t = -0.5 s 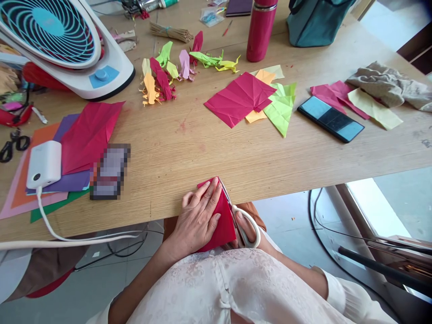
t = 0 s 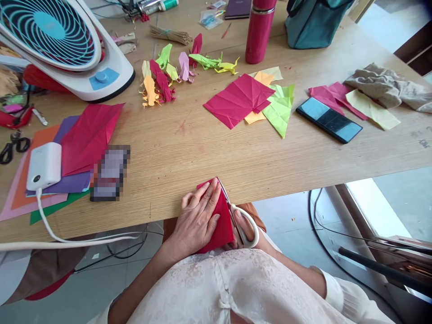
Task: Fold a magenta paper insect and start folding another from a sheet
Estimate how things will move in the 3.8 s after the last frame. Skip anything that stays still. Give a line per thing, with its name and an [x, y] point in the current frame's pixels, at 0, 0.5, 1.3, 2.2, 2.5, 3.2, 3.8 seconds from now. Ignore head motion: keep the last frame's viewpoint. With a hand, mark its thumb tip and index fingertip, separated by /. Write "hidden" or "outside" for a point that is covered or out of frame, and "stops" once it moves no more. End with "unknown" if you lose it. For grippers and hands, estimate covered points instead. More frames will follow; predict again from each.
white-handled scissors: hidden hidden [286, 105] [273, 107] stops
folded magenta paper triangle: [218, 220] [218, 215] [184, 146] [181, 146] [182, 144] [151, 127] [158, 130]
magenta paper strip: hidden hidden hidden hidden hidden [182, 142] [296, 70]
left hand: [217, 213]/[221, 185] [216, 205]/[219, 179] [185, 134]/[180, 118] [186, 141]/[172, 136] [183, 141]/[174, 133] [143, 113]/[146, 118] [151, 117]/[154, 120]

